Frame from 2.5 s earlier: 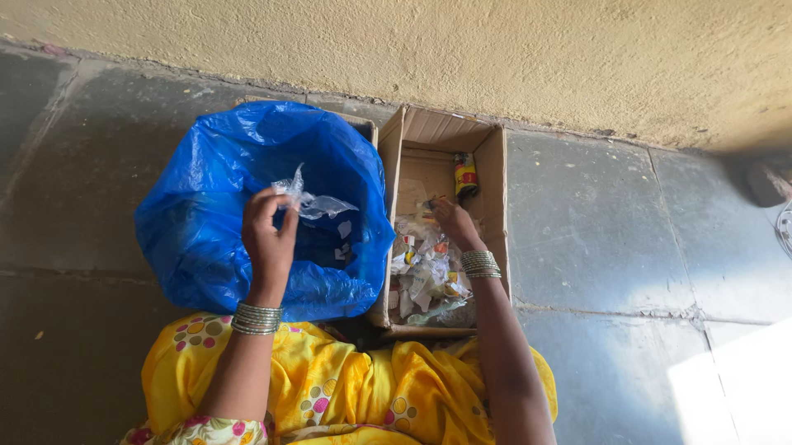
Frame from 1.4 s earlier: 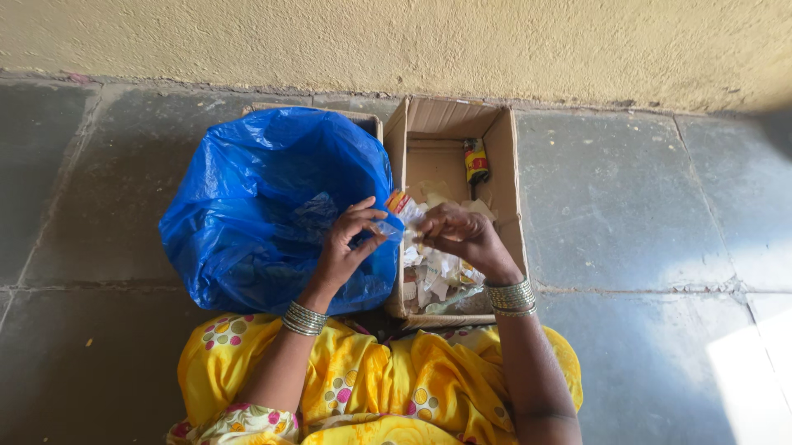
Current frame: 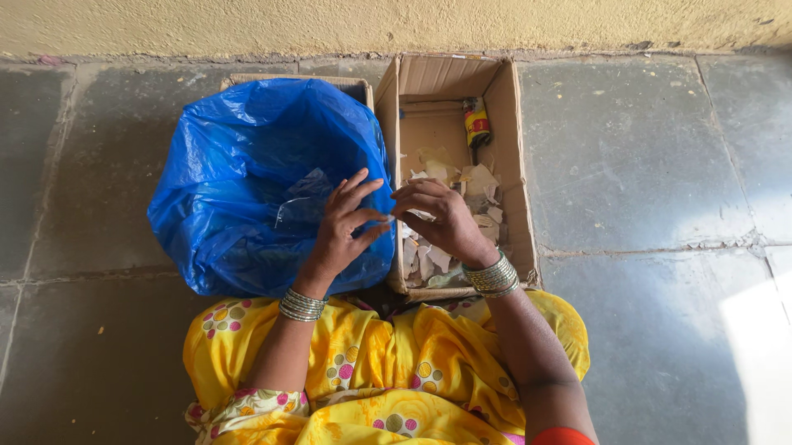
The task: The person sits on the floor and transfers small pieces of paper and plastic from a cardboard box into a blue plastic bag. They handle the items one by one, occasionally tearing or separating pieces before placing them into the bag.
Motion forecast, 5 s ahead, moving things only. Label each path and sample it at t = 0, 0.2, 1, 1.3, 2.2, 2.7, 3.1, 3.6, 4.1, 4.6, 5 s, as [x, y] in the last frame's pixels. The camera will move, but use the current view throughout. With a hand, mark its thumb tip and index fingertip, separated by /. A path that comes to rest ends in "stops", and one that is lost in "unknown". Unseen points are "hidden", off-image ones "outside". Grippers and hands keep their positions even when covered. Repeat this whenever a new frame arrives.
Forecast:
clear plastic strip: [394, 218] [352, 184] hidden hidden hidden hidden hidden hidden hidden hidden hidden
pale green plastic scrap: [448, 277] [448, 277] [448, 277] [448, 277] [448, 277] [442, 260] [413, 247] [301, 180] [342, 201] hidden hidden
translucent white plastic piece: hidden hidden hidden hidden hidden hidden hidden hidden [466, 228] [357, 212] hidden
left hand: [388, 229]/[382, 211] [316, 187]/[315, 185] [343, 222]/[328, 220] [392, 225]/[381, 192] [326, 197]/[313, 178] [355, 206]/[343, 190] [415, 254]/[412, 229] [285, 180]/[279, 180] [346, 214]/[335, 199] [342, 211]/[338, 206] [332, 239]/[325, 236]
right hand: [399, 222]/[393, 211] [427, 183]/[428, 166] [427, 199]/[407, 196] [408, 220]/[397, 213] [450, 217]/[449, 214] [469, 236]/[464, 236] [422, 238]/[417, 230] [451, 264]/[447, 256] [473, 216]/[479, 213] [392, 211]/[381, 194] [429, 165]/[435, 149]

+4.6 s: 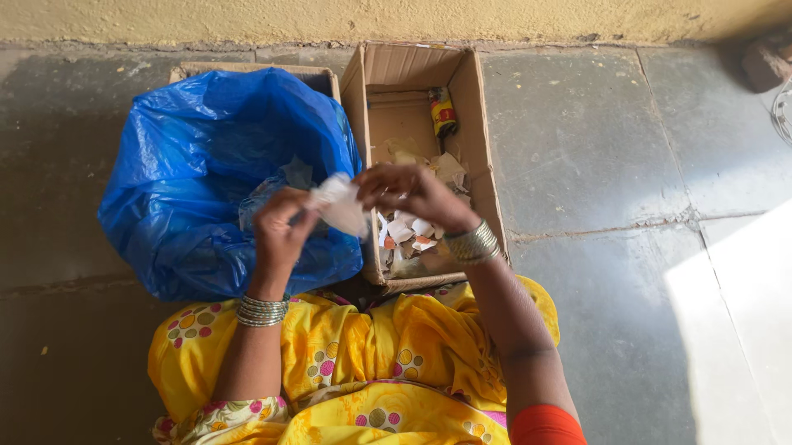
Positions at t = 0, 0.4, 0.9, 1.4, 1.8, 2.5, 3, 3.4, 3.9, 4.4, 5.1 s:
crumpled yellowish plastic scrap: hidden [402, 169] [385, 166] [393, 226] [363, 203] hidden hidden hidden hidden hidden hidden
pale yellow plastic strip: hidden hidden hidden [427, 162] [427, 162] [414, 153] [367, 187] [366, 184] [313, 180] hidden hidden
left hand: [324, 203]/[319, 198] [311, 234]/[304, 232] [323, 202]/[311, 187] [374, 230]/[371, 222] [340, 201]/[335, 194] [304, 204]/[303, 180] [353, 207]/[349, 201] [366, 219]/[357, 192] [312, 199]/[306, 198] [331, 207]/[323, 203] [357, 219]/[339, 189]
right hand: [375, 202]/[363, 185] [404, 157]/[410, 141] [398, 174]/[397, 165] [412, 223]/[398, 212] [455, 181]/[442, 172] [426, 167]/[423, 158] [387, 202]/[374, 193] [385, 209]/[370, 202] [446, 154]/[442, 147] [448, 184]/[444, 171] [419, 173]/[418, 160]

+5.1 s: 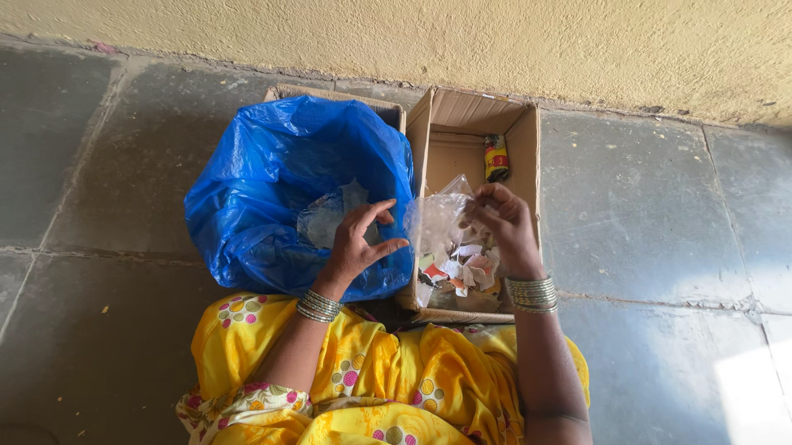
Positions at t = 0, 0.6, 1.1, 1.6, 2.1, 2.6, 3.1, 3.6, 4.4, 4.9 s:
clear plastic wrapper: [433, 220] [389, 211] [368, 213] hidden hidden hidden hidden hidden hidden hidden
clear plastic piece: [455, 195] [430, 197] [426, 194] [382, 202] hidden hidden hidden hidden hidden hidden
whitish wrapper scrap: hidden hidden hidden hidden [473, 200] [456, 200] [385, 220] hidden hidden hidden
small yellowish wrapper scrap: hidden hidden hidden hidden hidden hidden hidden hidden [459, 204] [400, 214]
left hand: [406, 240]/[393, 210] [361, 212]/[362, 205] [357, 218]/[349, 217] [372, 211]/[361, 187] [343, 197]/[329, 175] [362, 203]/[348, 182] [392, 225]/[385, 212] [368, 207]/[351, 183] [395, 231]/[384, 201] [383, 221]/[380, 217]
right hand: [470, 207]/[471, 195] [446, 212]/[440, 193] [455, 206]/[448, 187] [431, 217]/[421, 191] [466, 220]/[467, 206] [468, 205]/[471, 192] [412, 231]/[415, 206] [492, 208]/[497, 188] [455, 202]/[450, 197] [438, 215]/[429, 206]

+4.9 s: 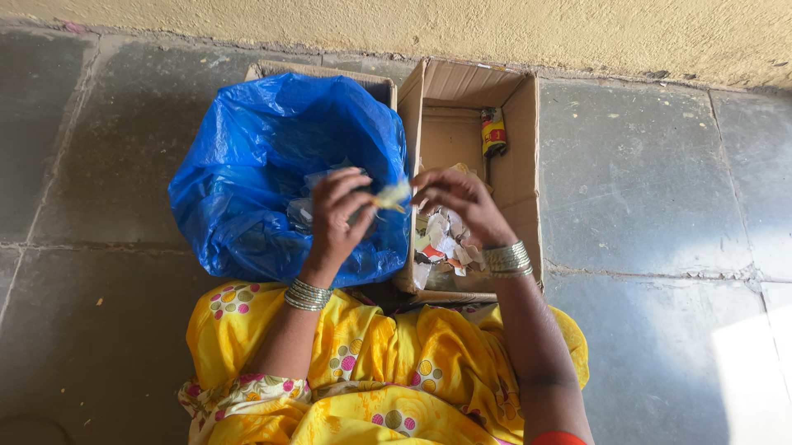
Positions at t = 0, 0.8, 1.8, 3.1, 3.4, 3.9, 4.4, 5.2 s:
orange-yellow wrapper scrap: hidden [457, 173] [406, 212] hidden hidden hidden hidden hidden
white paper piece: hidden hidden hidden hidden [434, 200] [411, 226] [380, 202] hidden
left hand: [374, 204]/[370, 200] [352, 205]/[340, 178] [395, 215]/[398, 205] [390, 207]/[387, 198] [351, 196]/[347, 174] [412, 231]/[403, 211] [380, 200]/[378, 195] [363, 191]/[350, 176]
right hand: [431, 196]/[420, 186] [461, 204]/[457, 182] [432, 203]/[428, 198] [430, 207]/[422, 204] [445, 233]/[437, 228] [425, 217]/[422, 209] [431, 210]/[426, 200] [464, 216]/[460, 206]

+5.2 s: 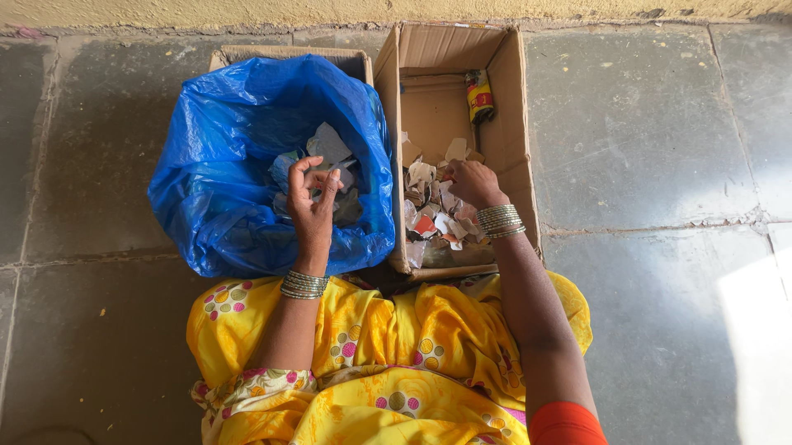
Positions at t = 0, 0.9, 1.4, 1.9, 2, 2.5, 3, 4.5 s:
cream paper scrap: hidden hidden hidden hidden hidden [419, 161] [366, 194] hidden
left hand: [339, 173]/[324, 159] [352, 175]/[344, 170] [356, 178]/[342, 166] [378, 195]/[371, 192] [362, 185]/[354, 185] [349, 180]/[329, 160] [376, 200]/[370, 189] [384, 201]/[374, 202]
right hand: [454, 187]/[449, 176] [412, 175]/[409, 164] [412, 208]/[409, 200] [397, 192]/[390, 186] [410, 179]/[403, 171] [434, 171]/[433, 160] [393, 195]/[389, 185] [411, 183]/[409, 169]

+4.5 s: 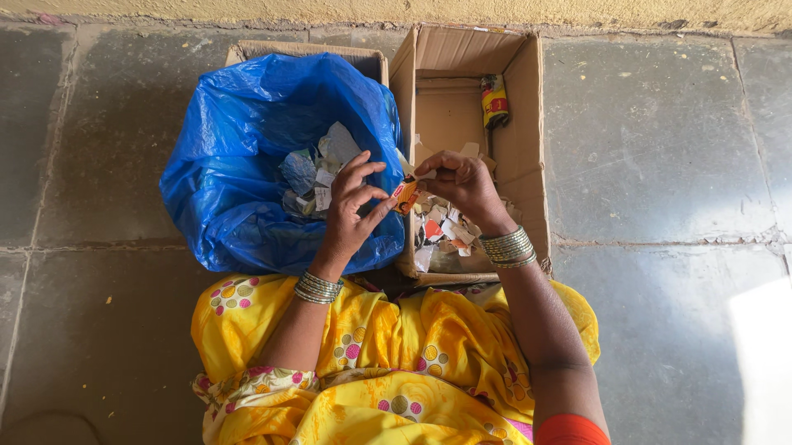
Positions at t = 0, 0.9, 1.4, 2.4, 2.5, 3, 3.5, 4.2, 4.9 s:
orange printed carton scrap: [406, 194] [350, 179] [318, 170] [318, 170] [318, 170] [318, 170] hidden hidden hidden
white card scrap: hidden [405, 195] [387, 192] hidden hidden hidden hidden hidden hidden
white paper strip: hidden hidden hidden hidden hidden [405, 187] [359, 183] [321, 168] hidden
left hand: [396, 202]/[386, 203] [368, 189]/[365, 176] [383, 190]/[373, 192] [354, 174]/[341, 159] [353, 175]/[342, 161] [396, 204]/[385, 189] [337, 171]/[335, 172] [324, 166]/[322, 166] [352, 176]/[335, 162]
right hand: [423, 185]/[422, 171] [412, 196]/[409, 180] [397, 196]/[389, 173] [413, 206]/[415, 199] [420, 196]/[418, 195] [432, 203]/[424, 198] [407, 209]/[400, 203] [398, 207]/[393, 206] [393, 207]/[389, 205]

